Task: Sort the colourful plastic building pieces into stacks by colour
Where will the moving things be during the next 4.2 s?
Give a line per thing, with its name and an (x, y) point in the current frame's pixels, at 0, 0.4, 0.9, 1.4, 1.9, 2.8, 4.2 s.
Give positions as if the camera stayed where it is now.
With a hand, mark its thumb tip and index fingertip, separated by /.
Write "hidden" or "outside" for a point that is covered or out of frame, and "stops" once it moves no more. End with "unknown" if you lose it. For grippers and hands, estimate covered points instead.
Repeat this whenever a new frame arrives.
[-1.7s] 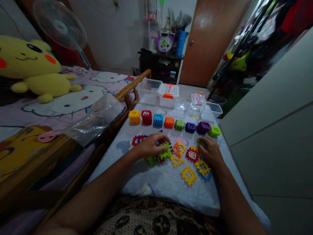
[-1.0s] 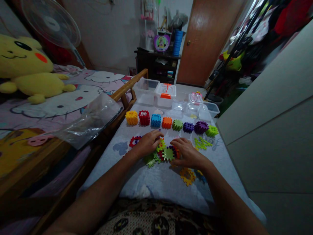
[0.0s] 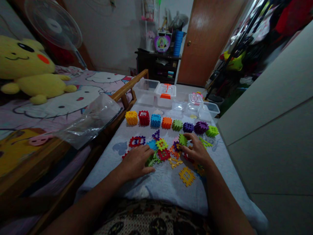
green square tile: (183, 140) (176, 145) (177, 146) (176, 144) (169, 147) (181, 125) (177, 123)
green square tile: (155, 158) (156, 155) (158, 152) (166, 146) (167, 147) (179, 125) hidden
purple window tile: hidden hidden hidden hidden hidden (180, 147) (185, 141)
left hand: (153, 169)/(153, 158) (149, 164)/(156, 159) (154, 147)/(161, 146) (161, 140)/(166, 138) (147, 135)/(149, 133) (144, 134)/(145, 132) (145, 136)/(146, 134)
right hand: (181, 146)/(182, 138) (178, 151)/(175, 141) (176, 153)/(176, 142) (175, 150)/(175, 140) (167, 154)/(169, 144) (180, 130)/(180, 121) (184, 143)/(181, 140)

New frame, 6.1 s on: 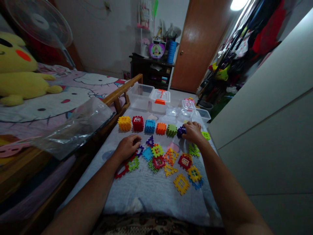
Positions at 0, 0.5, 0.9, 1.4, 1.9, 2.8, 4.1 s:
purple window tile: (187, 139) (192, 133) (195, 131) stops
lime triangle piece: (193, 151) (193, 151) (193, 151) (188, 148) (184, 147) (184, 146) (193, 149)
right hand: (184, 135)/(183, 129) (190, 136)/(188, 130) (195, 154)/(193, 146) (190, 151)/(189, 143) (195, 152)/(192, 147) (187, 151)/(186, 149) (198, 142)/(196, 142)

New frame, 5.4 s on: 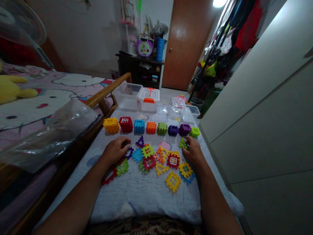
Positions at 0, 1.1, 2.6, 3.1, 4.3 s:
lime triangle piece: (183, 144) (183, 144) (194, 134) (194, 133) (190, 143)
left hand: (130, 145)/(131, 143) (130, 145)/(131, 144) (130, 145)/(131, 143) (129, 145)/(129, 142) (147, 157)/(149, 146)
right hand: (184, 148)/(184, 139) (189, 151)/(190, 151) (198, 135)/(199, 136) (198, 135)/(200, 136) (196, 148)/(197, 150)

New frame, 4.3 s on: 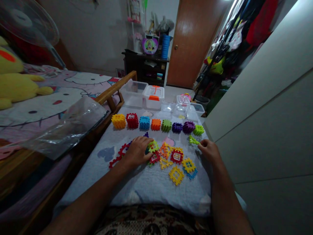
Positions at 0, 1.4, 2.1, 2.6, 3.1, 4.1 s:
lime window tile: (153, 146) (200, 128) stops
red square frame tile: (114, 163) (120, 163) (119, 160) (132, 150) (140, 148) (140, 154)
left hand: (152, 152)/(154, 142) (124, 167)/(127, 148) (124, 165)/(124, 153) (133, 148)/(136, 144) (138, 149)/(144, 142) (144, 158)/(143, 145)
right hand: (200, 146)/(200, 147) (202, 132)/(199, 124) (198, 142)/(198, 141) (196, 147)/(196, 146) (196, 147)/(197, 147) (194, 144)/(194, 144)

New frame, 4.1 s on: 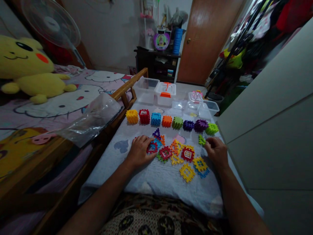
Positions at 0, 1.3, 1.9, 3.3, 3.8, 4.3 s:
red square frame tile: (152, 148) (153, 150) (164, 151) (144, 114) hidden hidden
red tile with white window: (188, 154) (167, 150) (167, 150) (144, 112) stops
left hand: (155, 152)/(154, 141) (152, 155)/(153, 147) (168, 156)/(166, 146) (144, 116)/(144, 109) (144, 115)/(146, 106) (137, 143)/(143, 138)
right hand: (207, 143)/(206, 144) (171, 147)/(173, 147) (182, 138)/(182, 142) (180, 141)/(180, 144) (180, 142)/(180, 145) (174, 155)/(164, 152)

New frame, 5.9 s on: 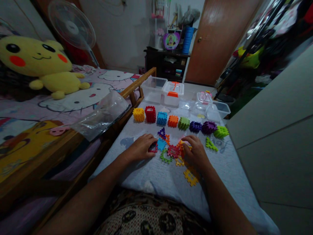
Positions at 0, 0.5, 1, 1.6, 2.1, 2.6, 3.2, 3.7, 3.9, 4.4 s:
red tile with pink window: (174, 151) (176, 151) (176, 151) (151, 116) (151, 107) hidden hidden hidden hidden hidden
red square frame tile: (153, 148) (173, 150) (175, 150) (151, 115) (151, 106) (151, 108) stops
left hand: (154, 154)/(159, 145) (175, 159)/(179, 148) (174, 157)/(177, 151) (154, 123)/(156, 112) (151, 112)/(154, 106) (156, 114)/(159, 103) (152, 146)/(157, 142) (164, 160)/(166, 160) (168, 155)/(169, 157) (150, 149)/(153, 142)
right hand: (184, 144)/(180, 142) (196, 144)/(189, 140) (202, 146)/(196, 144) (200, 148)/(194, 146) (199, 148)/(193, 145) (201, 145)/(195, 142) (195, 152)/(193, 149) (194, 147)/(192, 144) (193, 145)/(191, 143) (180, 153)/(178, 148)

